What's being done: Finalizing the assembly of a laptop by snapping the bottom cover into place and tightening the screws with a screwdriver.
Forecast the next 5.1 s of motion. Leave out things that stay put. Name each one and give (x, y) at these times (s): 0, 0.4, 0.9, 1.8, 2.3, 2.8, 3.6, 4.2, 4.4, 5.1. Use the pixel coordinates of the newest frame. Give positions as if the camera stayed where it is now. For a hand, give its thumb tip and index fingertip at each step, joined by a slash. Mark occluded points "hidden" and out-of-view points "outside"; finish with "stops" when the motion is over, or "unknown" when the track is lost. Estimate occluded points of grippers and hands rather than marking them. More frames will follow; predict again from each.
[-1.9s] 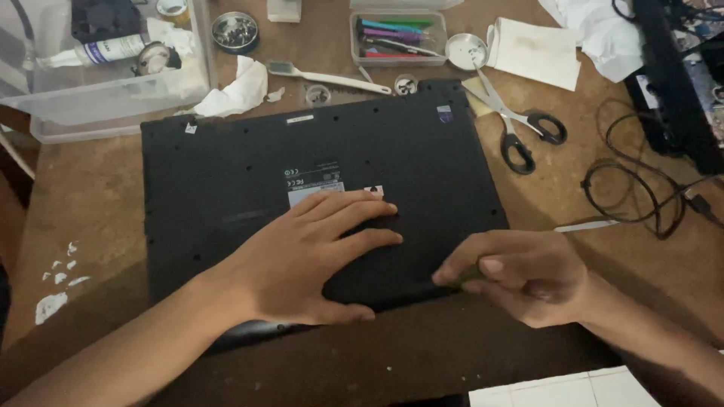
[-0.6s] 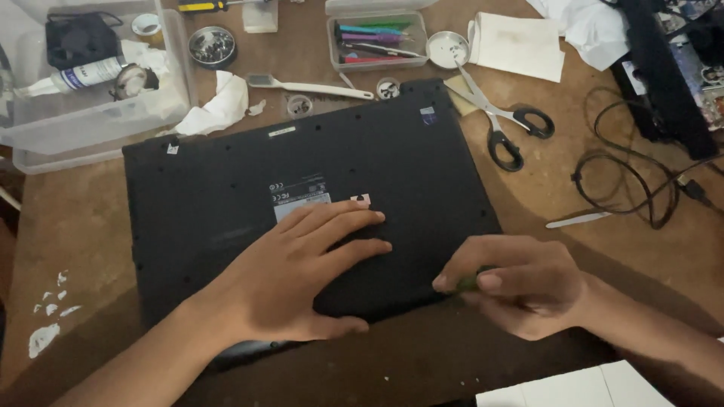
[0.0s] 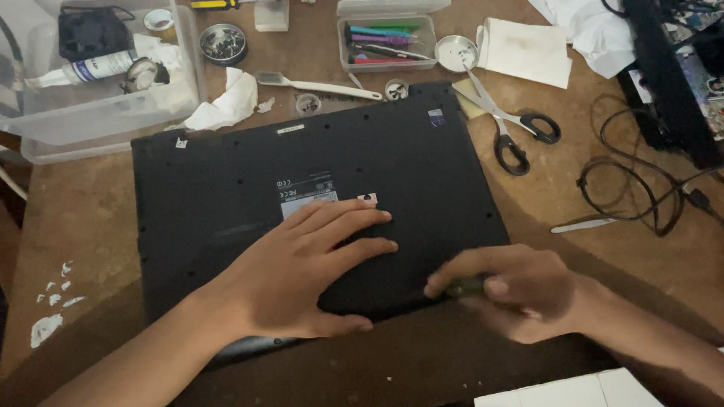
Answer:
green precision screwdriver: (466, 288) (470, 278) (473, 275) (467, 286) (470, 279) (473, 280) (467, 284) (479, 269) (491, 260) (474, 277)
right hand: (463, 296)/(496, 274) (462, 290)/(480, 260) (470, 289)/(482, 262) (465, 304)/(484, 271) (475, 291)/(479, 272) (474, 299)/(488, 269) (463, 310)/(487, 267) (483, 294)/(504, 247) (486, 287)/(514, 234) (473, 300)/(485, 262)

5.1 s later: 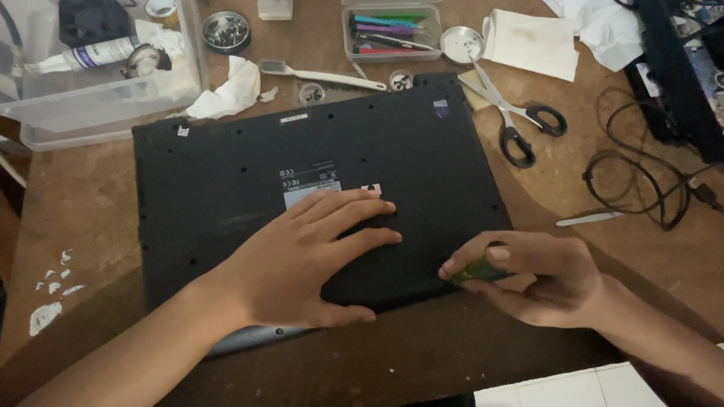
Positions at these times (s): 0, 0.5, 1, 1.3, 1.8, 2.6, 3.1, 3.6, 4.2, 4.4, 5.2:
green precision screwdriver: (480, 267) (480, 268) (477, 272) (479, 265) (503, 247) (600, 168) (596, 154) (582, 220) (575, 235) stops
left hand: (376, 317)/(399, 239) (376, 319)/(398, 238) (375, 316)/(399, 237) (375, 317)/(400, 237) (375, 318)/(400, 238) (379, 142)/(379, 142) (311, 89)/(314, 81) (369, 259)/(383, 204) stops
right hand: (477, 291)/(493, 250) (490, 256)/(446, 272) (483, 288)/(494, 271) (476, 287)/(490, 250) (494, 274)/(524, 223) (561, 193)/(687, 148) (571, 172)/(653, 117) (556, 252)/(632, 197) (542, 261)/(608, 217) (543, 268)/(592, 226) (548, 262)/(595, 226)

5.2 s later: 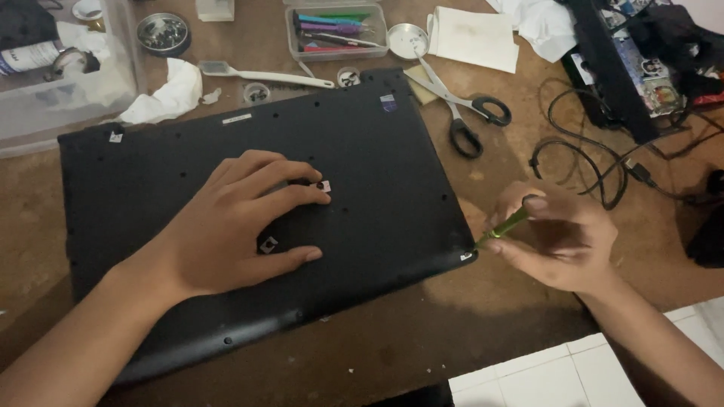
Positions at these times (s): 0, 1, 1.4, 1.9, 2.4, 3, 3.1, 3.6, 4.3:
green precision screwdriver: (509, 223) (506, 226) (502, 232) (505, 226) (503, 227) (507, 226) (507, 224) (519, 211) (490, 74)
tiny dark screw: hidden hidden hidden hidden hidden hidden hidden (472, 242) (401, 160)
left hand: (315, 256)/(328, 201) (315, 254)/(327, 202) (317, 254)/(327, 202) (316, 254)/(327, 202) (317, 254)/(327, 201) (316, 254)/(327, 201) (317, 253)/(327, 201) (317, 255)/(328, 200) (400, 182)/(405, 166)
right hand: (493, 248)/(527, 208) (513, 233)/(503, 233) (489, 256)/(528, 222) (489, 256)/(524, 216) (493, 256)/(526, 214) (499, 252)/(527, 202) (497, 250)/(531, 204) (505, 237)/(551, 190) (464, 106)/outside

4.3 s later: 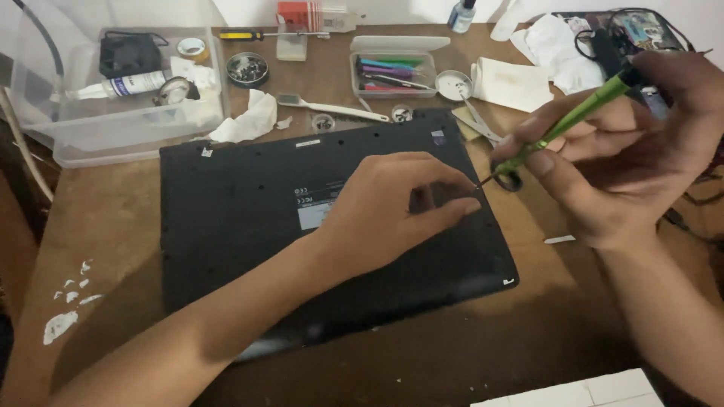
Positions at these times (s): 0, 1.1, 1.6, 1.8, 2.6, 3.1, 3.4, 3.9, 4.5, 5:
green precision screwdriver: (566, 124) (588, 129) (356, 276) (366, 280) (366, 295) (357, 303) (359, 309) (357, 317) (356, 308) (360, 307)
left hand: (471, 205)/(472, 192) (319, 117)/(300, 130) (262, 182)/(252, 177) (255, 225)/(252, 207) (279, 277)/(285, 245) (282, 273)/(289, 242) stops
right hand: (534, 147)/(640, 67) (577, 139)/(586, 128) (358, 306)/(353, 249) (364, 310)/(363, 249) (360, 326)/(367, 275) (363, 321)/(361, 288) (360, 327)/(359, 298) (357, 332)/(358, 318) (379, 309)/(359, 306) (370, 316)/(364, 298)

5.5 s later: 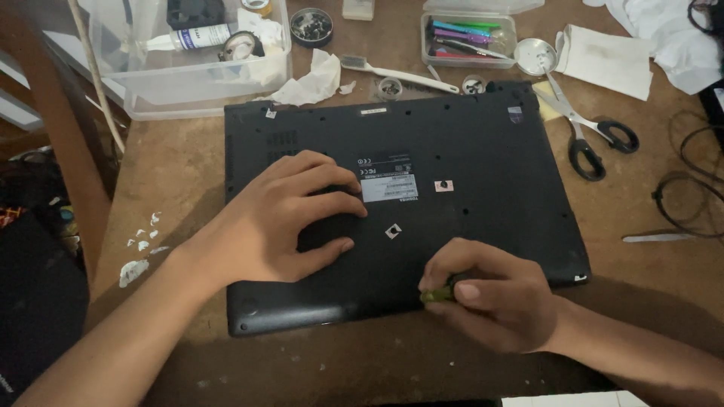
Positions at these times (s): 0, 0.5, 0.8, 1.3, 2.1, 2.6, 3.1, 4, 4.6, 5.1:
right hand: (434, 301)/(461, 287) (428, 305)/(461, 284) (443, 301)/(461, 275) (440, 306)/(459, 281) (434, 306)/(461, 269) (442, 301)/(467, 271) (436, 310)/(470, 286) (427, 304)/(468, 289) (437, 303)/(464, 285) (436, 317)/(467, 284)

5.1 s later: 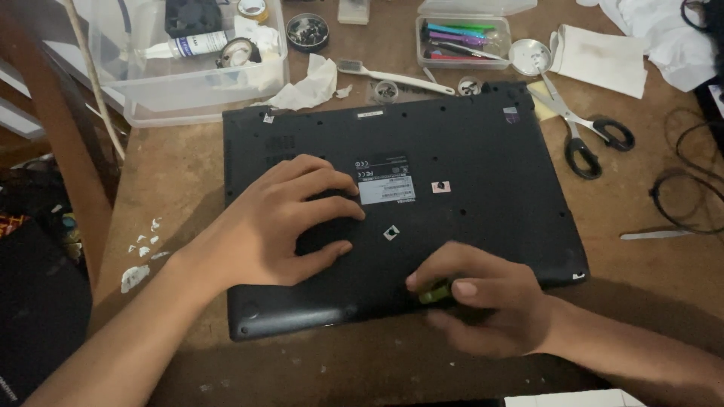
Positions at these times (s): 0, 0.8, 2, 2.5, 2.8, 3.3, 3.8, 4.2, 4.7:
green precision screwdriver: (436, 294) (435, 298) (436, 287) (451, 272) (486, 256) (495, 242) (519, 190) (507, 196) (366, 271)
left hand: (353, 245)/(360, 219) (352, 243)/(359, 218) (350, 245)/(358, 219) (350, 248)/(359, 218) (408, 307)/(407, 249) (413, 258)/(407, 256) (392, 91)/(385, 98) (372, 80)/(369, 77) (306, 322)/(319, 244)
right hand: (434, 317)/(462, 284) (425, 318)/(459, 294) (426, 304)/(454, 272) (447, 291)/(482, 242) (479, 281)/(545, 232) (479, 266)/(559, 225) (501, 217)/(572, 168) (495, 219)/(559, 170) (360, 304)/(370, 244)

